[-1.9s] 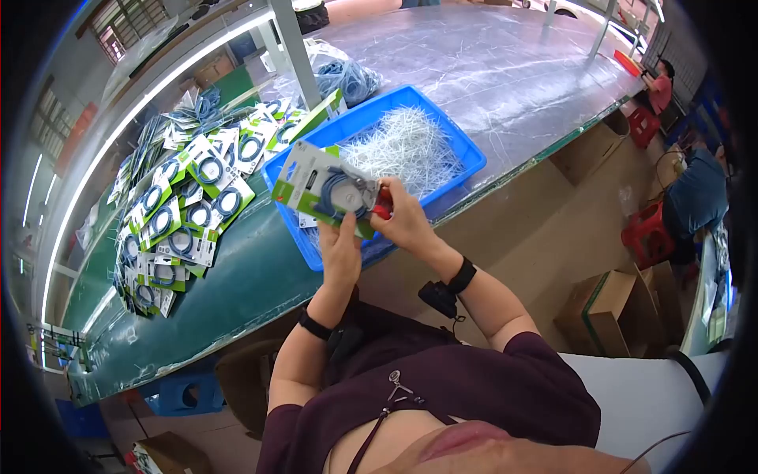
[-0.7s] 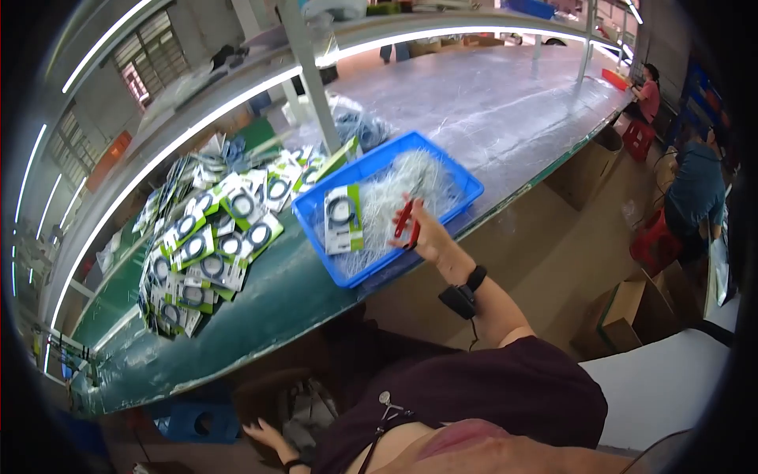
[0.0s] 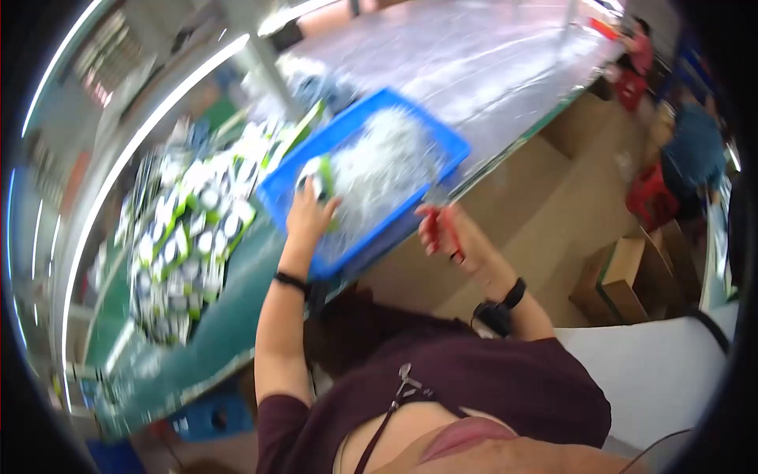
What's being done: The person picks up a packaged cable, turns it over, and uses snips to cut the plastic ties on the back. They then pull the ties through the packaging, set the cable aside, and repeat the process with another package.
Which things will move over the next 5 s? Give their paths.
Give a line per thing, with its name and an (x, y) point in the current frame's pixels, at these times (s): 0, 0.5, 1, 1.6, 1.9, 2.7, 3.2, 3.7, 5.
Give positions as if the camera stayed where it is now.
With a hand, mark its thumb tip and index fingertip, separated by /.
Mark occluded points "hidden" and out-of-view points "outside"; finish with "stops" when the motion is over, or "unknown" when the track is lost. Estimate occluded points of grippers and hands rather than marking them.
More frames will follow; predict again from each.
red-handled snips: (441, 222) (429, 218) (393, 221) (356, 200) (356, 202) (350, 197) (350, 199) (352, 200) (374, 223)
blue cable on green-white card: (316, 184) (314, 187) (286, 181) (298, 196) (302, 199) (312, 209) (316, 211) (319, 213) (329, 203)
left hand: (337, 200)/(309, 175) (336, 212)/(294, 179) (288, 198)/(281, 181) (262, 224)/(302, 193) (270, 227)/(307, 197) (293, 243)/(317, 211) (296, 246)/(322, 213) (305, 243)/(324, 214) (326, 231)/(311, 214)
right hand: (453, 201)/(420, 213) (441, 210)/(412, 219) (398, 222)/(385, 215) (361, 220)/(368, 187) (360, 219)/(368, 191) (346, 213)/(358, 188) (348, 213)/(358, 190) (352, 215)/(361, 195) (372, 236)/(380, 214)

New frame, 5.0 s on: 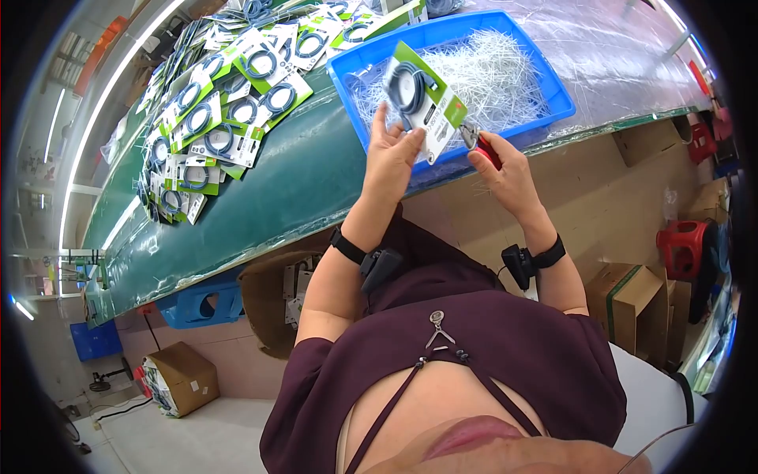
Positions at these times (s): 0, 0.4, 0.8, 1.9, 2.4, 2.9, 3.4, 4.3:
red-handled snips: (475, 141) (483, 140) (474, 115) (480, 94) (442, 97) (464, 88) (470, 111) (443, 164)
blue cable on green-white card: (423, 101) (411, 101) (417, 105) (427, 125) (391, 156) (281, 343) hidden hidden
blue cable on green-white card: (226, 141) (226, 141) (226, 141) (226, 141) (226, 141) (226, 141) (226, 146) (256, 190)
left hand: (417, 130)/(397, 105) (405, 129)/(386, 102) (412, 141)/(393, 106) (406, 169)/(399, 133) (362, 198)/(358, 163) (272, 351)/(256, 341) (226, 146)/(202, 160) (251, 183)/(255, 171)
right hand: (471, 154)/(481, 133) (476, 161)/(493, 130) (472, 138)/(494, 106) (466, 111)/(482, 78) (441, 112)/(446, 84) (469, 92)/(448, 77) (482, 116)/(451, 108) (454, 179)/(423, 153)

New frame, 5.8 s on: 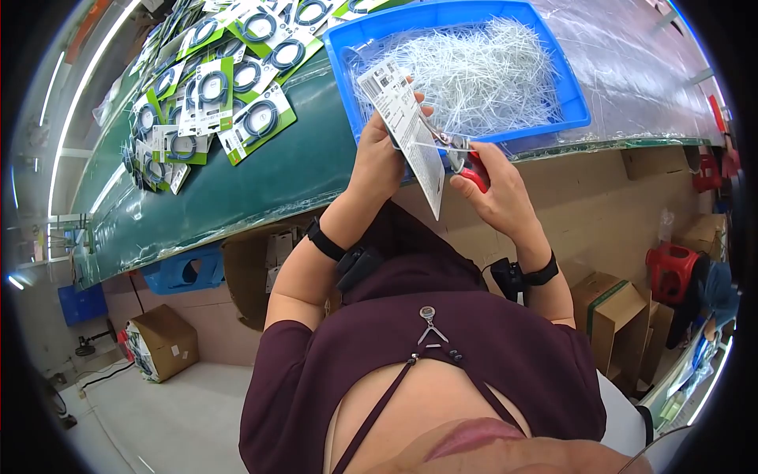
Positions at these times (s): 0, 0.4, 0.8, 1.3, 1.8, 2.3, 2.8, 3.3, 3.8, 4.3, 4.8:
red-handled snips: (458, 155) (456, 142) (461, 164) (454, 168) (466, 174) (493, 147) (481, 148) (498, 159) (528, 117) (494, 95) (485, 96)
blue cable on green-white card: (405, 133) (418, 136) (398, 127) (407, 127) (420, 131) (422, 133) (417, 128) (445, 120) (437, 126) (418, 121) (417, 128)
left hand: (418, 119)/(408, 82) (428, 126)/(416, 87) (404, 104)/(403, 78) (414, 110)/(408, 79) (420, 111)/(415, 84) (403, 128)/(394, 104) (409, 150)/(383, 106) (416, 152)/(422, 117) (414, 146)/(418, 112) (421, 152)/(456, 138) (414, 152)/(442, 135)
right hand: (453, 177)/(468, 147) (446, 169)/(464, 133) (453, 187)/(468, 152) (447, 191)/(460, 154) (464, 195)/(465, 164) (489, 167)/(484, 158) (476, 178)/(503, 134) (493, 192)/(520, 148) (497, 138)/(494, 114) (462, 112)/(463, 97) (455, 109)/(448, 95)

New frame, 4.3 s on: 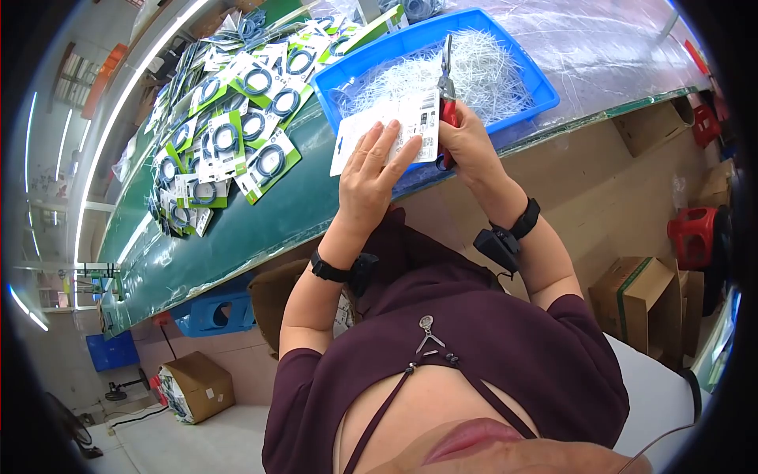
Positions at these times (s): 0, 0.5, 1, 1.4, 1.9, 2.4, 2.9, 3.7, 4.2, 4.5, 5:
red-handled snips: (448, 97) (440, 100) (449, 104) (413, 116) (418, 93) (431, 133) (427, 134) (421, 114) (402, 97) (461, 70) (452, 99)
blue cable on green-white card: (386, 133) (385, 138) (388, 130) (385, 151) (391, 151) (361, 116) (356, 113) (372, 161) (352, 182) (271, 302) hidden
left hand: (396, 158)/(418, 139) (390, 159)/(406, 139) (376, 143)/(363, 110) (377, 133)/(372, 98) (383, 146)/(371, 111) (351, 145)/(331, 112) (347, 145)/(332, 114) (358, 156)/(342, 119) (332, 184)/(321, 152) (262, 306)/(247, 288) (267, 195)/(247, 172)
right hand: (423, 118)/(424, 106) (416, 117)/(411, 108) (426, 110)/(429, 73) (427, 106)/(407, 78) (412, 116)/(417, 74) (427, 164)/(437, 117) (422, 164)/(435, 119) (413, 128)/(407, 93) (400, 110)/(391, 82) (443, 82)/(452, 63) (463, 89)/(435, 95)

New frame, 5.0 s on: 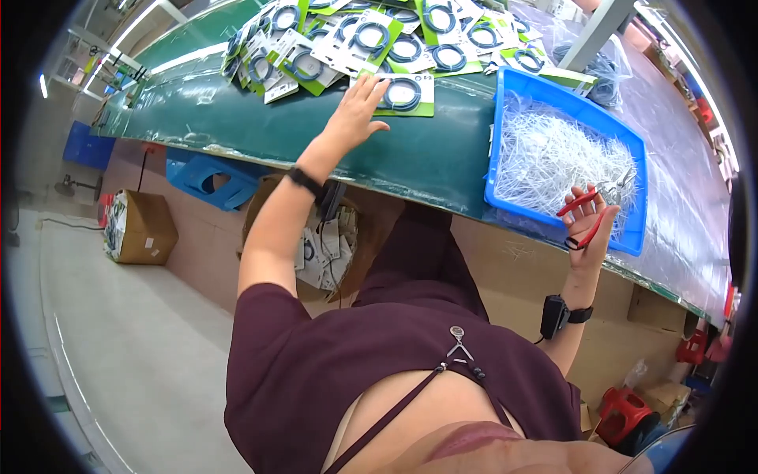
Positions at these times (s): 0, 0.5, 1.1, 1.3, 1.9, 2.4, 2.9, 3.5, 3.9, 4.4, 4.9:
red-handled snips: (602, 201) (612, 218) (568, 214) (573, 221) (574, 220) (578, 215) (580, 208) (580, 213) (571, 227) (563, 230) (570, 248)
blue cable on green-white card: (396, 95) (393, 91) (526, 149) (547, 165) (558, 182) (559, 187) (563, 200) (563, 201) (562, 190) (559, 195) (560, 182)
left hand: (384, 123)/(387, 88) (385, 112)/(398, 73) (507, 126)/(545, 139) (526, 139)/(564, 154) (545, 165)/(572, 178) (552, 177)/(568, 181) (553, 188)/(570, 196) (555, 188)/(571, 198) (556, 184)/(569, 186) (562, 196)/(567, 180) (557, 192)/(556, 163)
right hand: (618, 206)/(590, 184) (630, 224)/(597, 196) (552, 233)/(583, 208) (557, 238)/(589, 216) (563, 234)/(588, 216) (565, 227)/(585, 211) (565, 220)/(589, 204) (566, 223)/(588, 210) (555, 242)/(584, 221) (550, 241)/(571, 219) (562, 244)/(566, 223)

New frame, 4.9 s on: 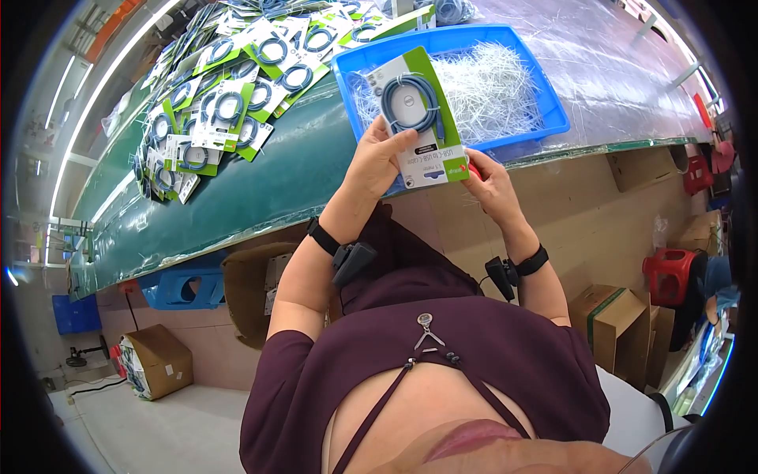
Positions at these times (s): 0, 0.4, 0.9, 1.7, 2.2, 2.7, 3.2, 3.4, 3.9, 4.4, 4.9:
red-handled snips: (473, 168) (474, 130) (480, 140) (481, 148) (498, 144) (463, 115) (487, 82) (483, 95) (484, 98) (496, 102) (443, 134)
blue cable on green-white card: (417, 118) (415, 117) (416, 105) (416, 108) (407, 111) (423, 143) (265, 248) (258, 311) hidden hidden hidden
blue cable on green-white card: (226, 115) (226, 115) (226, 115) (226, 115) (226, 115) (226, 115) (226, 115) (226, 115) (225, 113) (222, 111) (373, 113)
left hand: (413, 130)/(407, 105) (414, 139)/(403, 106) (405, 139)/(394, 106) (406, 145)/(400, 115) (403, 147)/(392, 115) (415, 176)/(408, 140) (262, 265)/(245, 244) (254, 313)/(239, 302) (226, 139)/(195, 126) (228, 121)/(213, 115) (321, 125)/(375, 100)
right hand: (458, 170)/(457, 149) (468, 155)/(490, 118) (473, 167)/(493, 122) (470, 179)/(492, 134) (467, 160)/(482, 125) (447, 129)/(461, 101) (473, 88)/(477, 77) (488, 93)/(465, 78) (505, 93)/(462, 97) (511, 102)/(467, 91) (436, 161)/(456, 121)

